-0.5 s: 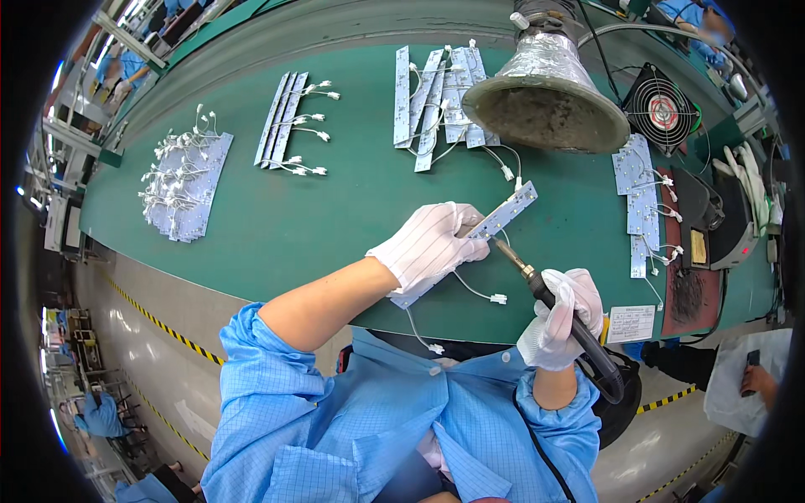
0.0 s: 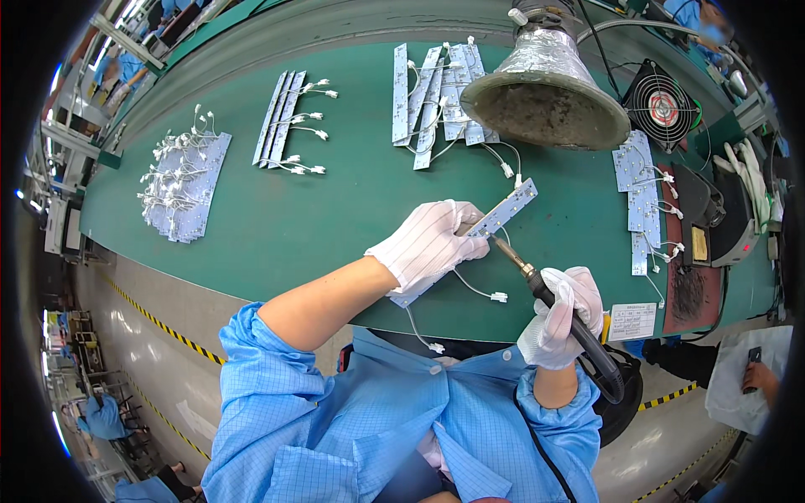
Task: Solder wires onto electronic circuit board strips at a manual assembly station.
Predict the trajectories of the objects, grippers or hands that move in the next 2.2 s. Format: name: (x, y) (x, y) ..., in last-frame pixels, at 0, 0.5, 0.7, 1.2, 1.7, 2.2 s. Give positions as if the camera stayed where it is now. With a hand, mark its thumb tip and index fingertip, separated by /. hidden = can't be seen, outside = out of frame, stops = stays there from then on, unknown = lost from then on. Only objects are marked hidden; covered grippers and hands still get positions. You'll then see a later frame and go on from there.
black-handled soldering iron: (553, 301) (569, 296) (572, 288) (559, 291) stops
pale blue circuit board strip with white wires: (465, 241) (436, 256) (441, 255) (434, 272) stops
left hand: (484, 247)/(476, 230) (472, 268)/(444, 222) (500, 239)/(476, 198) (492, 242)/(488, 221) stops
right hand: (555, 296)/(557, 281) (570, 286)/(579, 275) (575, 291)/(576, 276) (562, 290)/(563, 281) (564, 290)/(566, 278) (564, 286)/(570, 278)

